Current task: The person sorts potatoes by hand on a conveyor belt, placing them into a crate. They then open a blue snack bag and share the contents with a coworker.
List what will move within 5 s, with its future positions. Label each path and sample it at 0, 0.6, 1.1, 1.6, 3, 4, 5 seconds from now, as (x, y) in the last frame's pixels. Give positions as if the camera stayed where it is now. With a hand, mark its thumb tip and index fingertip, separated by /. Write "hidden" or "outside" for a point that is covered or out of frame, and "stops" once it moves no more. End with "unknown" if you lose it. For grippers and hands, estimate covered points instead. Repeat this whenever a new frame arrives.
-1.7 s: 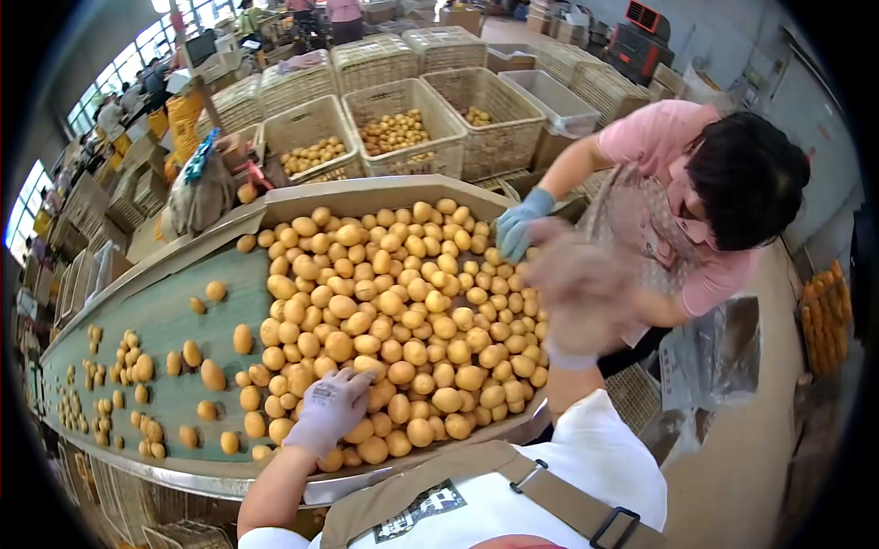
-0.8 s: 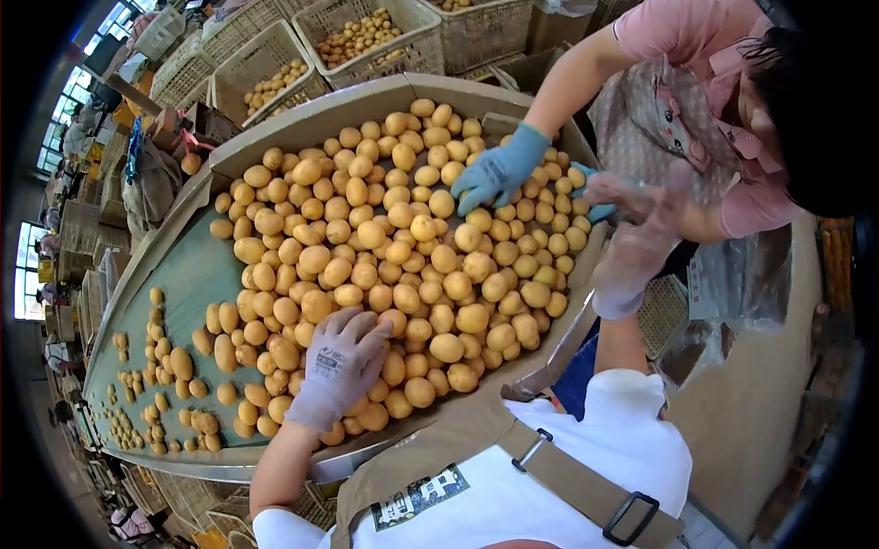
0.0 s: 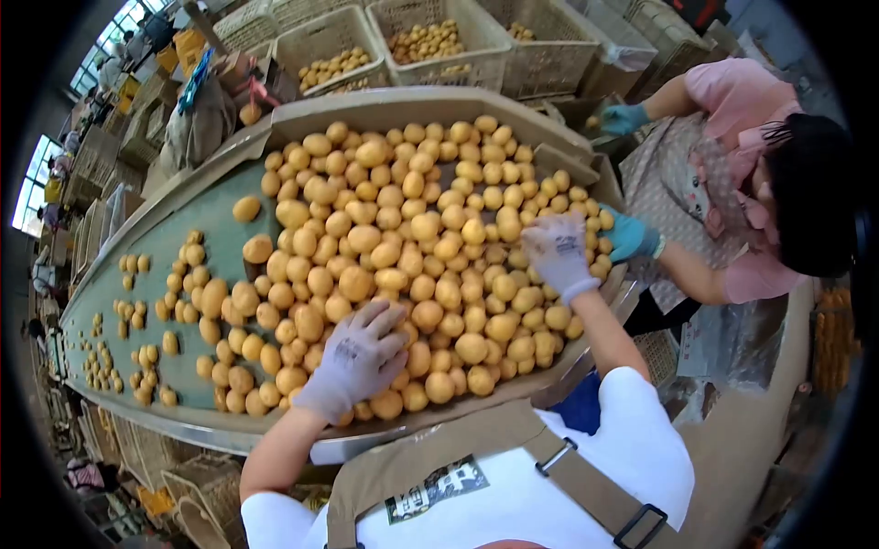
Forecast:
left hand: (399, 353)/(402, 341) (396, 360)/(402, 343) (460, 347)/(466, 287) (415, 351)/(418, 313) (413, 352)/(420, 323) (405, 355)/(409, 331) (368, 365)/(366, 347)
right hand: (528, 245)/(527, 243) (496, 257)/(510, 235) (503, 292)/(514, 253) (488, 268)/(497, 262) (541, 256)/(539, 264) (510, 279)/(509, 255) (431, 268)/(433, 245)

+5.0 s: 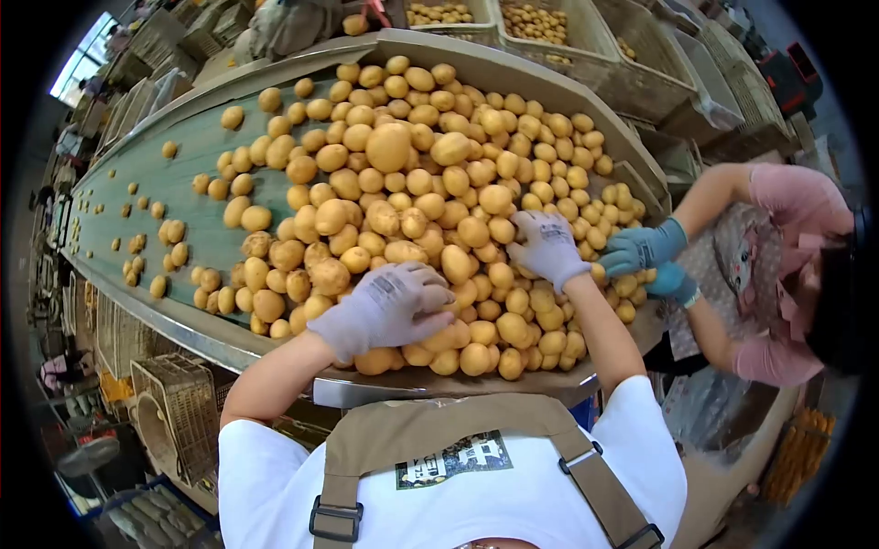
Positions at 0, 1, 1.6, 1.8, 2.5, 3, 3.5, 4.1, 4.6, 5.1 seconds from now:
left hand: (445, 317)/(445, 300) outside (427, 283)/(426, 268) (386, 272)/(376, 268) (422, 138)/(411, 111) (471, 252)/(479, 215) (424, 283)/(414, 274) (420, 285)/(409, 274) (404, 251)/(393, 177) outside
right hand: (510, 246)/(517, 226) (509, 257)/(521, 222) (566, 143)/(573, 107) (501, 247)/(505, 223) (517, 237)/(534, 198) (630, 74)/(656, 40) (562, 231)/(559, 210) (485, 150)/(503, 126) (404, 199)/(399, 181) (508, 233)/(513, 187)

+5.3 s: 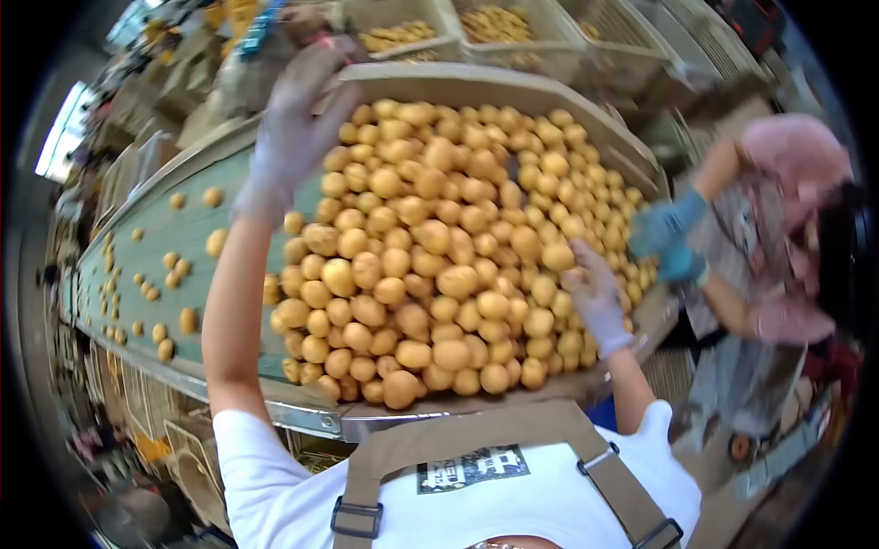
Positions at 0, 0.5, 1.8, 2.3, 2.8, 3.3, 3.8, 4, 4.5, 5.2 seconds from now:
handful of blemished potatoes: hidden hidden (430, 359) (410, 357) (412, 356) (413, 359) (415, 351) (419, 343) (427, 361) (400, 349)
left hand: (359, 95)/(354, 52) (445, 324)/(453, 303) (402, 318)/(439, 304) (379, 317)/(420, 304) (385, 317)/(431, 309) (380, 339)/(417, 318) (368, 334)/(410, 316) (372, 326)/(416, 309) (367, 335)/(413, 311) (338, 339)/(380, 306)
right hand: (562, 278)/(572, 250) (577, 274)/(579, 273) (533, 204)/(535, 187) (621, 82)/(638, 42) (526, 268)/(524, 242) (511, 291)/(508, 259) (530, 267)/(535, 247) (498, 336)/(489, 298) (506, 246)/(505, 210) (550, 268)/(500, 260)

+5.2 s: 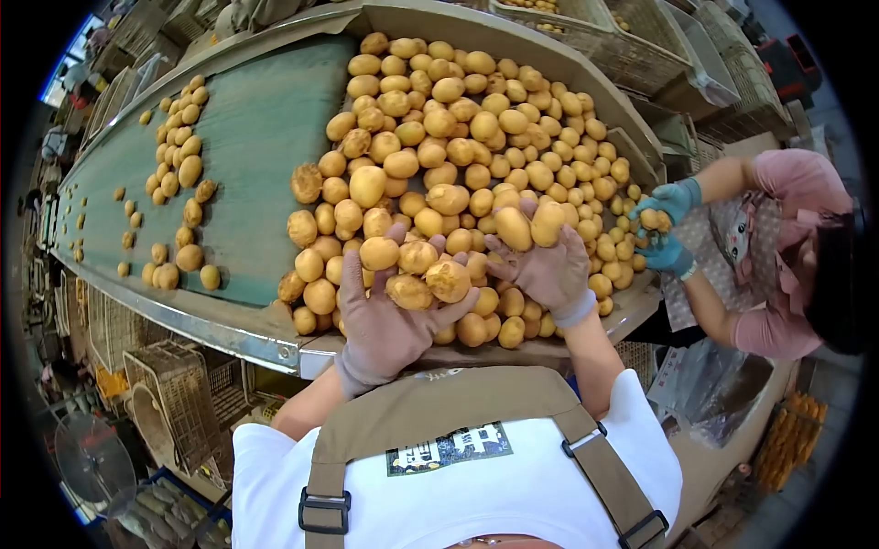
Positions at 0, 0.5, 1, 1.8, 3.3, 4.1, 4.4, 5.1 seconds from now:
handful of blemished potatoes: (413, 272) (413, 276) (402, 272) (185, 443) hidden hidden hidden hidden
pair of oval yellow potatoes: (530, 226) (536, 210) hidden hidden hidden hidden hidden hidden
left hand: (346, 252)/(400, 222) (347, 255)/(404, 230) (332, 254)/(387, 229) (173, 468)/(160, 431) (309, 241)/(326, 214) (224, 221)/(224, 183) (267, 229)/(269, 199) (340, 253)/(341, 214)
right hand: (571, 219)/(522, 202) (584, 200)/(525, 186) unknown

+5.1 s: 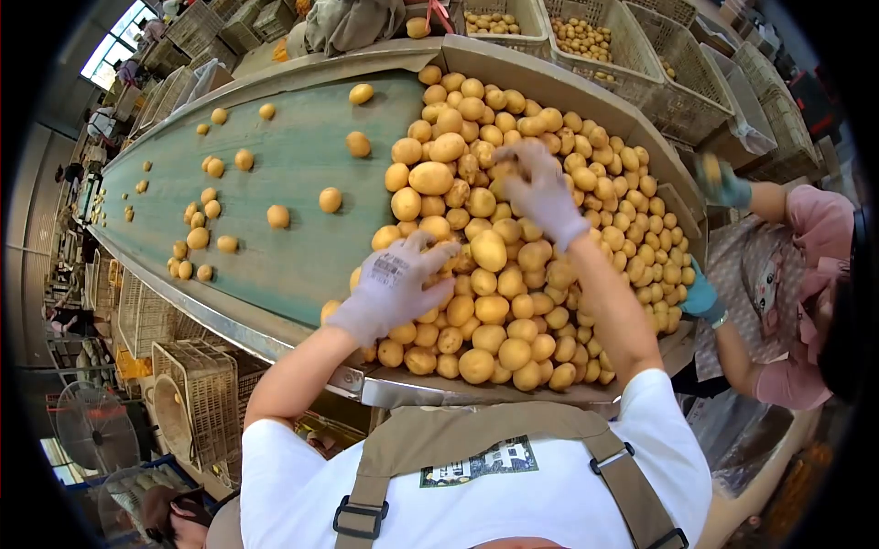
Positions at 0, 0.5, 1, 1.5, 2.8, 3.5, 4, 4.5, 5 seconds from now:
handful of yellow potatoes: hidden hidden (520, 139) (402, 5) hidden hidden hidden hidden hidden
handful of scuffed potatoes: hidden hidden hidden hidden hidden (399, 339) (380, 361) (259, 430) hidden
left hand: (449, 284)/(453, 250) (474, 184)/(473, 172) (439, 270)/(435, 232) (391, 241)/(386, 212) (436, 311)/(452, 277) (363, 310)/(418, 283) (347, 342)/(400, 312) (239, 436)/(240, 410) (308, 390)/(330, 329)
right hand: (506, 178)/(498, 157) (491, 170)/(481, 147) (521, 162)/(516, 113) (373, 11)/outside (532, 194)/(515, 164) (454, 302)/(439, 247) (439, 324)/(429, 269) (474, 274)/(462, 233) (407, 315)/(393, 276)

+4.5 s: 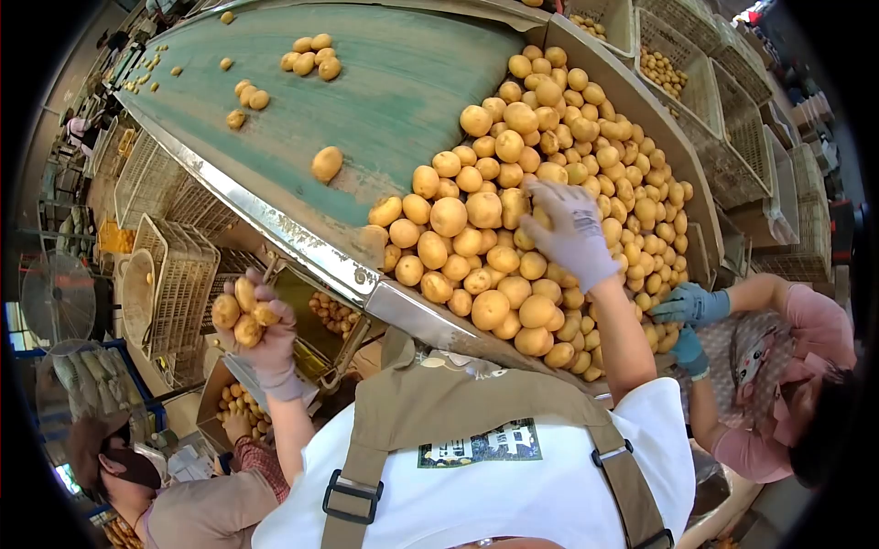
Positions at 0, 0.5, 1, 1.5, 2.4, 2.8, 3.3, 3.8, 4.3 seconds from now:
blue snack bag: outside outside outside outside outside outside outside (577, 164) (572, 223)
rough yellow potatoes: hidden (438, 234) (445, 240) (285, 273) hidden hidden hidden hidden hidden
greenish potato: (580, 172) (580, 172) (580, 176) (580, 177) outside hidden hidden hidden hidden
left hand: (219, 313)/(232, 283) (348, 258)/(386, 211) (410, 200)/(466, 189) (250, 257)/(272, 233) (289, 184)/(265, 150) outside outside (555, 190)/(568, 144) (538, 221)/(549, 193)
right hand: (528, 221)/(530, 180) (475, 221)/(474, 181) (550, 161)/(559, 145) (574, 191)/(585, 168) (709, 46)/(741, 21) (609, 138)/(621, 109) (602, 142)/(624, 114) (556, 194)/(553, 175) (553, 237)/(558, 196)

